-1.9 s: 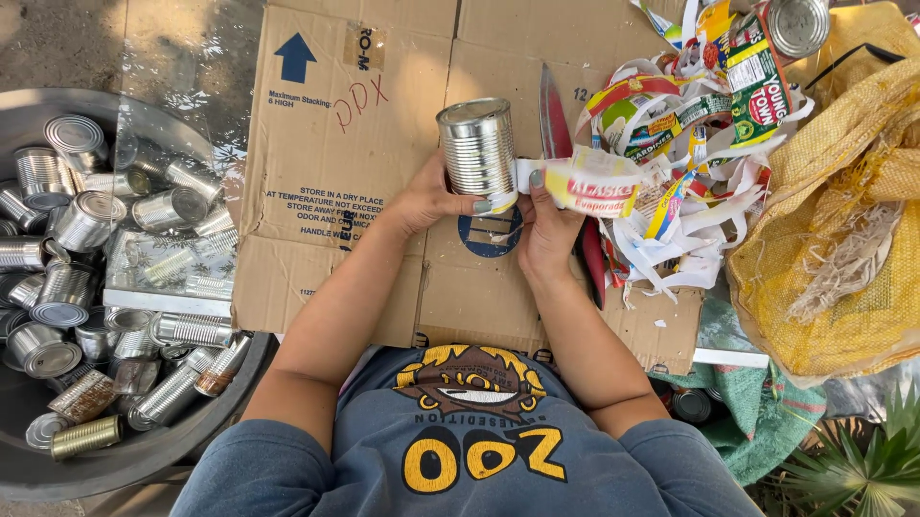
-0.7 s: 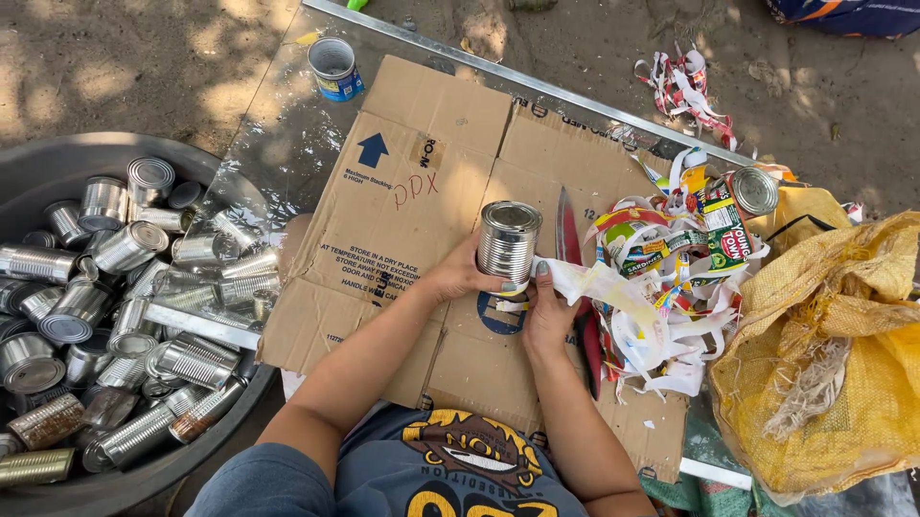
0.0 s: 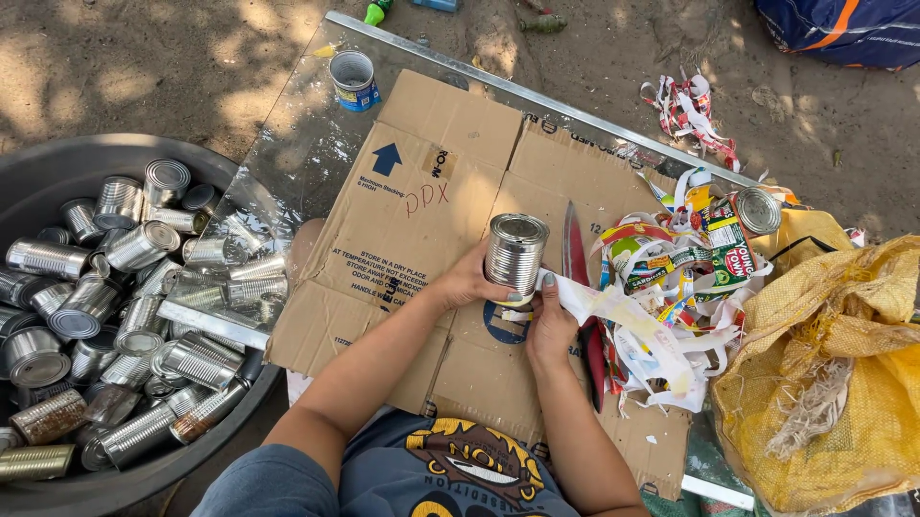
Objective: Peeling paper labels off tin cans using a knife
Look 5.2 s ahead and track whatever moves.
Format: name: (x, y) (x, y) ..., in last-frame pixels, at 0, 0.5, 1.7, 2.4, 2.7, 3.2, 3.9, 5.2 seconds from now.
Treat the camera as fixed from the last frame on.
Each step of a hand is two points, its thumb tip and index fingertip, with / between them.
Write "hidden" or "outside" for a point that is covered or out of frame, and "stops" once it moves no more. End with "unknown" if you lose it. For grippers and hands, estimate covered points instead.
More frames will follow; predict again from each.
yellow and white paper label strip: (625, 313) (630, 317) (634, 321) (636, 330) (637, 319) (637, 320) (635, 323) (604, 371)
left hand: (518, 302)/(519, 247) (515, 301)/(518, 249) (518, 290)/(520, 241) (518, 292)/(521, 246) (516, 287)/(519, 241) (516, 286)/(518, 243) (515, 280)/(519, 240) (515, 288)/(516, 233)
right hand: (551, 272)/(547, 274) (553, 271)/(554, 269) (549, 276)/(556, 267) (561, 277)/(563, 270) (548, 274)/(555, 267) (548, 272)/(556, 264) (543, 269)/(548, 251) (543, 270)/(542, 258)

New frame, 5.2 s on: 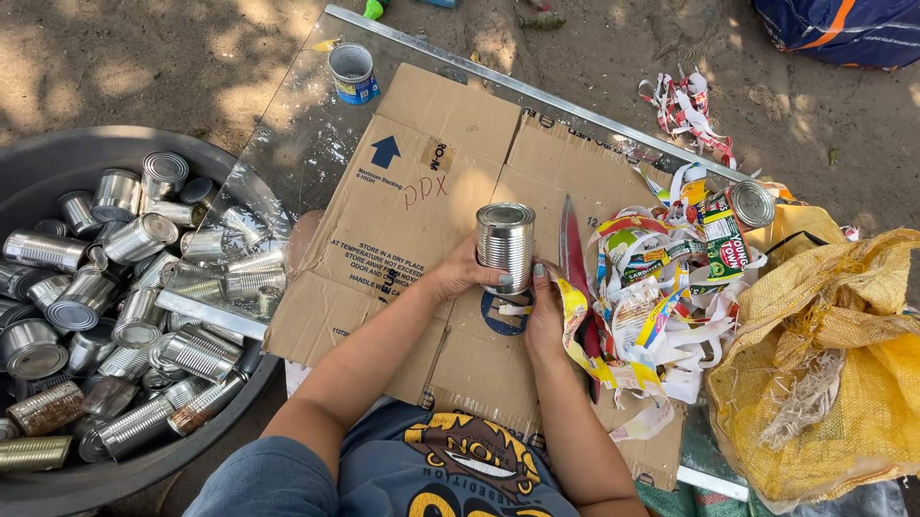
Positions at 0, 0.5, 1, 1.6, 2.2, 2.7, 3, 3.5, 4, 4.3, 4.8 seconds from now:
yellow and white paper label strip: (601, 369) (600, 365) (599, 362) (598, 361) (596, 359) (596, 357) (595, 357) (596, 348) (594, 347) (593, 343) (593, 339)
left hand: (512, 286)/(513, 231) (510, 282)/(515, 240) (509, 285)/(515, 243) (504, 280)/(509, 242) (505, 272)/(506, 237) (505, 274)/(509, 238) (507, 276)/(508, 238) (505, 267)/(505, 229) (509, 269)/(505, 228) (497, 260)/(498, 227) (482, 231)/(498, 223)
right hand: (540, 269)/(539, 257) (546, 269)/(549, 263) (552, 270)/(550, 263) (544, 266)/(550, 258) (542, 267)/(546, 261) (552, 267)/(556, 269) (562, 268)/(560, 266) (549, 265)/(553, 257) (557, 267)/(560, 263) (569, 263)/(563, 264) (565, 269)/(546, 240)

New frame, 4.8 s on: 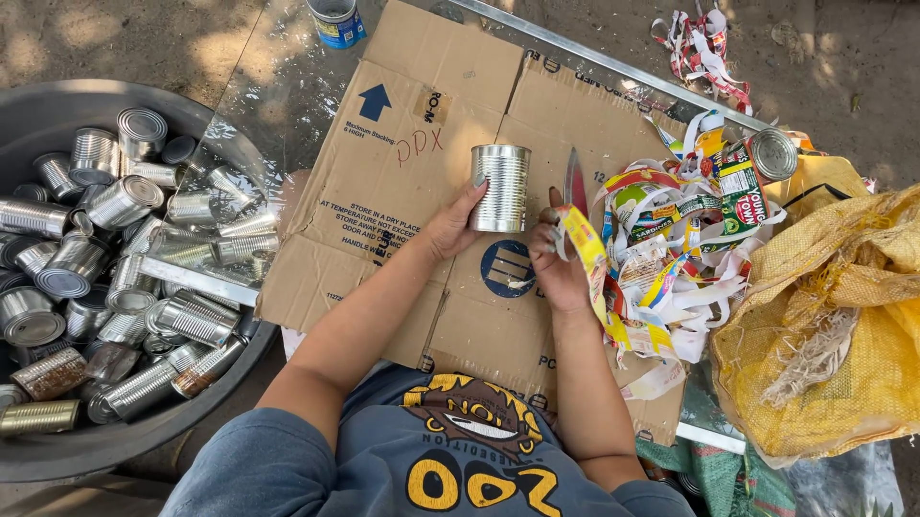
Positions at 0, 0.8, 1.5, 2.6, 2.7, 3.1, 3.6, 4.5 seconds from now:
ribbed silver tin can: (499, 188) (494, 176) (516, 181) (520, 182) (520, 185) stops
yellow and white paper label strip: (604, 302) (579, 322) (674, 356) (826, 341) (822, 341) (774, 296) (708, 357) hidden
red kitchen knife: (576, 195) (576, 195) (576, 195) (576, 195) (576, 195) (576, 195) (576, 195) (643, 251)
left hand: (484, 182)/(502, 172) (474, 164)/(498, 164) (502, 174)/(525, 171) (506, 168)/(529, 173) (507, 169)/(529, 176) (510, 170)/(533, 175) (511, 174)/(531, 178) (507, 178)/(525, 174)
right hand: (574, 221)/(555, 189) (577, 219)/(572, 195) (674, 281)/(621, 280) (757, 354)/(771, 375) (755, 347)/(767, 373) (846, 222)/(820, 240) unknown

